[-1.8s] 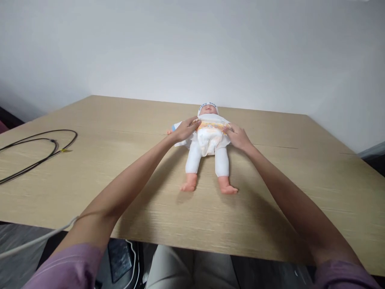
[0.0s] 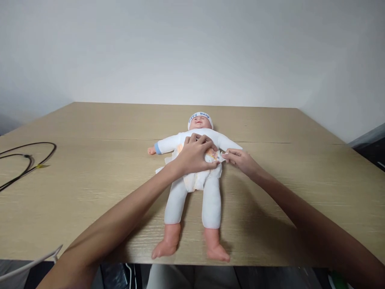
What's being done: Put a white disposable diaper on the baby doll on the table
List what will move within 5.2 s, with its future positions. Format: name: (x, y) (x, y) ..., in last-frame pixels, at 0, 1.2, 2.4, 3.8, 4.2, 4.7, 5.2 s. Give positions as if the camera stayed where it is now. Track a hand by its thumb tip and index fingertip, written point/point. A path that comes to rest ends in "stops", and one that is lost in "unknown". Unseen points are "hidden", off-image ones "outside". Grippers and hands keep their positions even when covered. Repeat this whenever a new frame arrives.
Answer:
left hand: (218, 163)/(216, 152) (168, 162)/(161, 164) (188, 155)/(190, 147) (187, 155)/(193, 154) (189, 199)/(190, 199) (196, 189)/(184, 188) (193, 188)/(184, 190)
right hand: (221, 155)/(229, 163) (212, 155)/(204, 146) (189, 150)/(189, 146) (195, 141)/(196, 150) (196, 201)/(195, 204) (205, 189)/(213, 193) (205, 196)/(205, 193)

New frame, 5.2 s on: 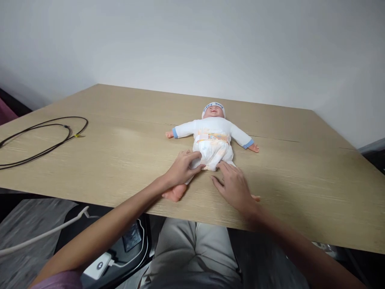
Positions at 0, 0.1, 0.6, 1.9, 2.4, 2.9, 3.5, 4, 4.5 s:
left hand: (206, 166)/(198, 167) (206, 166)/(198, 167) (205, 165)/(194, 155) (209, 162)/(209, 161) (206, 159)/(208, 155) (209, 164)/(204, 167) (208, 165)/(206, 160) (205, 165)/(207, 160) (206, 166)/(209, 157)
right hand: (214, 175)/(215, 173) (214, 174)/(217, 171) (219, 170)/(228, 165) (219, 165)/(223, 169) (222, 161)/(228, 166) (216, 167)/(220, 171) (217, 164)/(228, 169) (217, 167)/(223, 168) (216, 167)/(223, 167)

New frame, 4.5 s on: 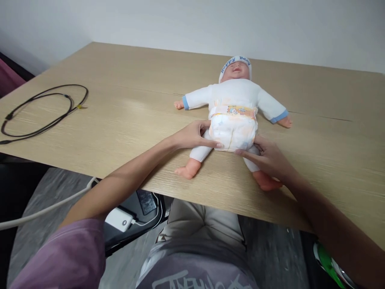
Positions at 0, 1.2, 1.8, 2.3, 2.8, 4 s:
baby doll in white outfit: (233, 117) (234, 117) (231, 118) (231, 118) (229, 117) outside
white disposable diaper: (233, 128) (233, 128) (231, 128) (229, 128) (227, 129) outside
left hand: (223, 148)/(227, 135) (222, 129)/(222, 130) (203, 111)/(199, 116) (223, 100)/(215, 105) (202, 99)/(196, 93) outside
right hand: (236, 149)/(242, 149) (244, 143)/(242, 139) (271, 130)/(263, 131) (250, 107)/(251, 111) (264, 114)/(270, 100) (248, 288)/(236, 254)

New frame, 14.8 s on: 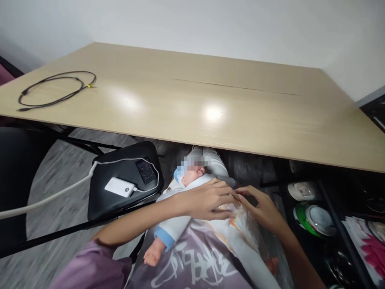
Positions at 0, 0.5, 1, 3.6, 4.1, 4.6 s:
baby doll in white outfit: (220, 211) (216, 211) (213, 213) (207, 216) (206, 217) (209, 220)
white disposable diaper: (239, 219) (239, 219) (237, 221) hidden (210, 160) (210, 160)
left hand: (236, 220)/(243, 208) (234, 215)/(238, 210) (235, 210)/(232, 207) (240, 256)/(248, 232) (244, 267)/(250, 243) (179, 211)/(179, 204)
right hand: (239, 196)/(235, 194) (236, 189)/(236, 188) (238, 189)/(234, 186) unknown

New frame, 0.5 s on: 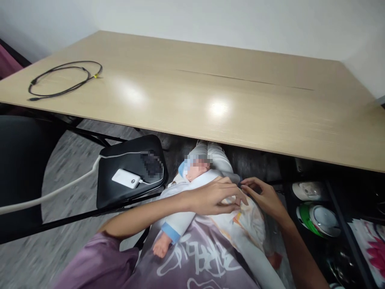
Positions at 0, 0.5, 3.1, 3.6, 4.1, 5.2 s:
baby doll in white outfit: (223, 206) (220, 208) (213, 210) (212, 211) (215, 214) (239, 155)
white disposable diaper: (245, 215) (244, 216) hidden (217, 155) (217, 155) hidden
left hand: (241, 211)/(245, 206) (242, 206)/(238, 203) (245, 251)/(254, 228) (249, 261)/(255, 238) (185, 204)/(185, 198) (194, 133)/(202, 112)

